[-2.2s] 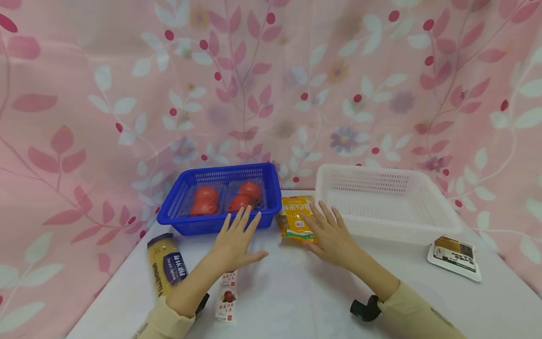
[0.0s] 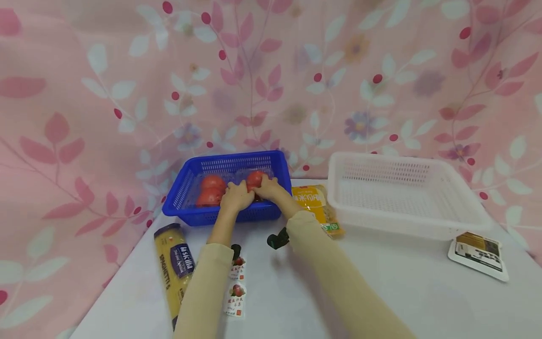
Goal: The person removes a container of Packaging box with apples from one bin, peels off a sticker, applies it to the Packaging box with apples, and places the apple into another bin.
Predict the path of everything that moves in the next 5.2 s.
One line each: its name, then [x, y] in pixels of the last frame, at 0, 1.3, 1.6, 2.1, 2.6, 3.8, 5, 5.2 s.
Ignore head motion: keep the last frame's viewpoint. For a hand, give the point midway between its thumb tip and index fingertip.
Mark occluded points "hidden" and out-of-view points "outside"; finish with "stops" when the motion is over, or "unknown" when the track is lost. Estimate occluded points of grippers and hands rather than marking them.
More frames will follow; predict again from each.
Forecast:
clear plastic box of red fruit: [253, 186] [252, 183] [248, 175] [268, 177] [310, 212] [319, 286] stops
left hand: [246, 186] [242, 179] [239, 169] [258, 174] [299, 220] [309, 302] [234, 242] [234, 252]
right hand: [257, 182] [255, 177] [254, 166] [276, 171] [322, 214] [336, 290] [341, 273] [341, 274]

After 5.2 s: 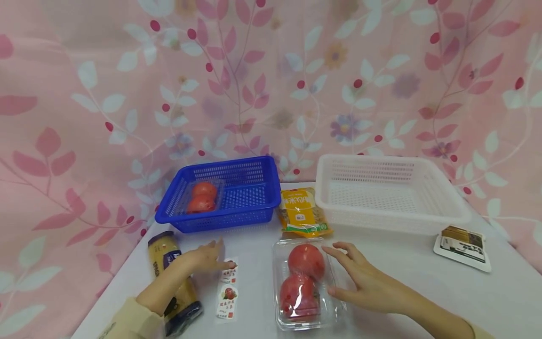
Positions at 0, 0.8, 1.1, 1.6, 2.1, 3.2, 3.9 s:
white sticker backing strip: [228, 286] [225, 286] [223, 282] [223, 268] [231, 265] [287, 258] [299, 285]
fruit label sticker: [229, 271] [233, 270] [231, 263] [228, 253] [233, 249] [290, 236] [301, 259]
left hand: [225, 255] [235, 272] [230, 269] [225, 261] [231, 257] [290, 257] [297, 291]
right hand: [324, 270] [324, 270] [324, 271] [323, 272] [323, 272] [300, 264] [312, 274]

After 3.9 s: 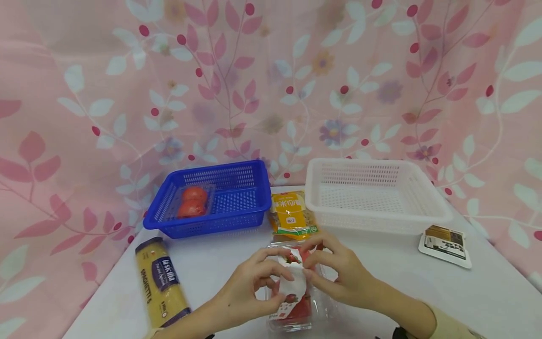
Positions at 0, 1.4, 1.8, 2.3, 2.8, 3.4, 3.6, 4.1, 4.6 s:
white sticker backing strip: [290, 284] [256, 277] [241, 281] [228, 299] [217, 300] stops
fruit label sticker: [292, 259] [299, 243] [300, 242] [298, 245] [296, 252] [292, 261] [294, 265] stops
left hand: [289, 291] [255, 277] [240, 269] [227, 286] [228, 277] [273, 265] [279, 271] [281, 273] [283, 282]
right hand: [303, 273] [313, 249] [312, 250] [308, 257] [304, 265] [300, 278] [299, 281] [297, 285] [296, 286]

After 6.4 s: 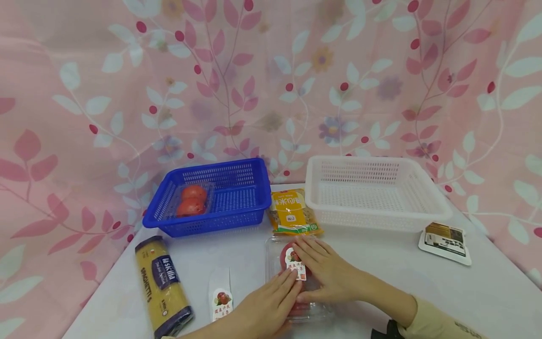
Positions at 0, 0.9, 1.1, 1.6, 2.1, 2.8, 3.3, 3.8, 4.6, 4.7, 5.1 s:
clear plastic box of red fruit: [294, 279] [294, 280] [293, 279] [298, 279] [305, 275] [319, 265] [337, 227] [351, 200] [379, 179] [378, 179] [380, 188]
fruit label sticker: [295, 265] [295, 264] [293, 263] [301, 264] [307, 259] [321, 246] [341, 212] [354, 185] [382, 164] [383, 164] [382, 174]
left hand: [296, 306] [264, 259] [267, 262] [277, 270] [293, 278] [312, 270] [331, 235] [344, 203] [376, 180] [377, 179] [380, 187]
right hand: [294, 271] [312, 262] [312, 264] [309, 270] [314, 268] [330, 257] [351, 225] [362, 196] [385, 171] [386, 171] [386, 180]

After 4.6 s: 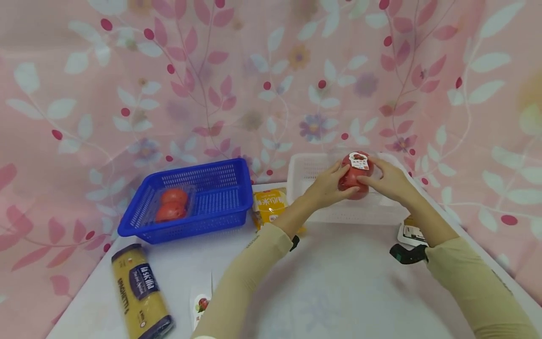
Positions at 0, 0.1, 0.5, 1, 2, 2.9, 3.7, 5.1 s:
clear plastic box of red fruit: [356, 176] [356, 176] [358, 185] [359, 192] stops
fruit label sticker: [359, 161] [360, 161] [360, 171] [361, 179] stops
left hand: [354, 177] [355, 175] [359, 183] [360, 193] [357, 195] [291, 182] [162, 183] [168, 203]
right hand: [363, 168] [363, 168] [364, 176] [366, 181] [367, 184] [329, 177] [224, 192] [181, 205]

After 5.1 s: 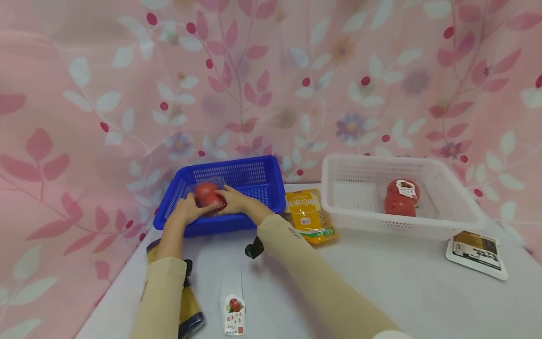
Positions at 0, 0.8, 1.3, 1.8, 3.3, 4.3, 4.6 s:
clear plastic box of red fruit: [208, 197] [213, 195] [215, 186] [216, 176] [309, 264] [314, 288] [313, 291]
left hand: [200, 200] [208, 199] [208, 194] [212, 184] [304, 293] [307, 320] [279, 299]
right hand: [212, 203] [216, 197] [216, 190] [221, 181] [330, 283] [334, 314] [335, 312]

